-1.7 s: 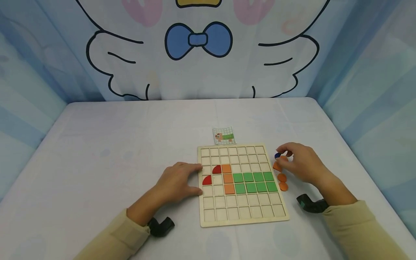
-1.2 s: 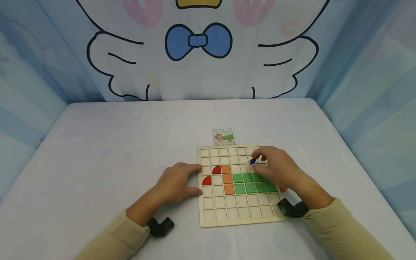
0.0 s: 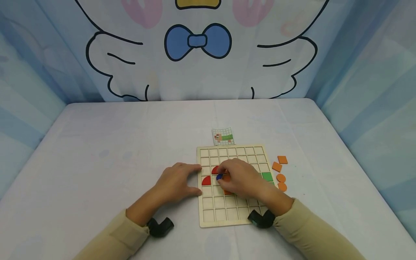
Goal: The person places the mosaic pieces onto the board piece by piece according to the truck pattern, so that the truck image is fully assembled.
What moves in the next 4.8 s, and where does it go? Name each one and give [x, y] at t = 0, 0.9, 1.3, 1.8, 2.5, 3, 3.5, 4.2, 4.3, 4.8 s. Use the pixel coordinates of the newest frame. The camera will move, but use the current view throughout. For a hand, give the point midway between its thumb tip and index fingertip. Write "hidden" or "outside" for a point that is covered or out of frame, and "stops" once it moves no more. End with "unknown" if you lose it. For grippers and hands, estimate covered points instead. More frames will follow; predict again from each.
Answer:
right hand: [219, 177] [217, 179] [216, 179] [215, 180] [217, 180] [218, 181] [218, 182] [219, 183] [219, 182] [231, 173]

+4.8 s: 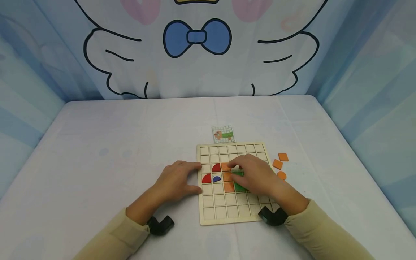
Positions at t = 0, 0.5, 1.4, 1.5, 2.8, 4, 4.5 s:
orange square tile: [283, 157] [283, 157] [283, 157] [283, 157] [283, 155] [246, 168] [229, 177]
right hand: [231, 171] [251, 166] [284, 157] [285, 157] [285, 155] [248, 168] [233, 177]

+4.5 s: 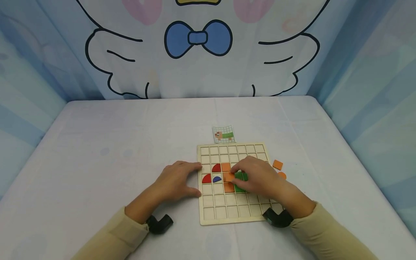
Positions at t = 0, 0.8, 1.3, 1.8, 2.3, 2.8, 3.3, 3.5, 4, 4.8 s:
orange square tile: [229, 177] [214, 184] [211, 186] [209, 188] stops
right hand: [233, 177] [217, 183] [213, 186] [211, 188] [211, 188] [210, 188] [210, 189] [209, 189] [217, 178] [255, 164]

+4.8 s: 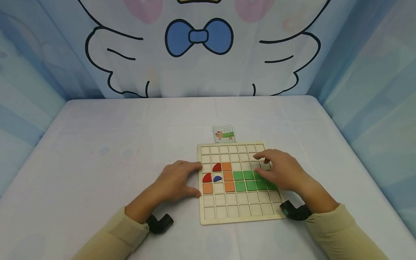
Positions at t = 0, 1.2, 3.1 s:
right hand: [256, 163] [280, 162] [274, 161]

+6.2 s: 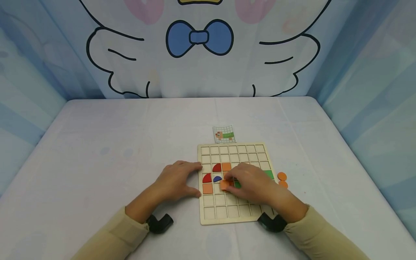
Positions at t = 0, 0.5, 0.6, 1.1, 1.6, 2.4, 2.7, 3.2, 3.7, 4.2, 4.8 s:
right hand: [227, 184] [223, 186] [223, 186] [222, 187] [221, 188] [221, 187] [221, 186] [237, 177] [255, 172] [273, 172] [282, 172]

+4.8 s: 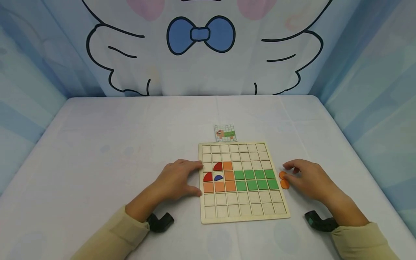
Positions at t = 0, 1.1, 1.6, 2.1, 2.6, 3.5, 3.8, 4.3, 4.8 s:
orange round piece: [283, 175] [282, 175] [282, 175] [278, 176] [269, 186] [264, 194] stops
right hand: [283, 171] [282, 174] [281, 173] [277, 176] [267, 186] [264, 194] stops

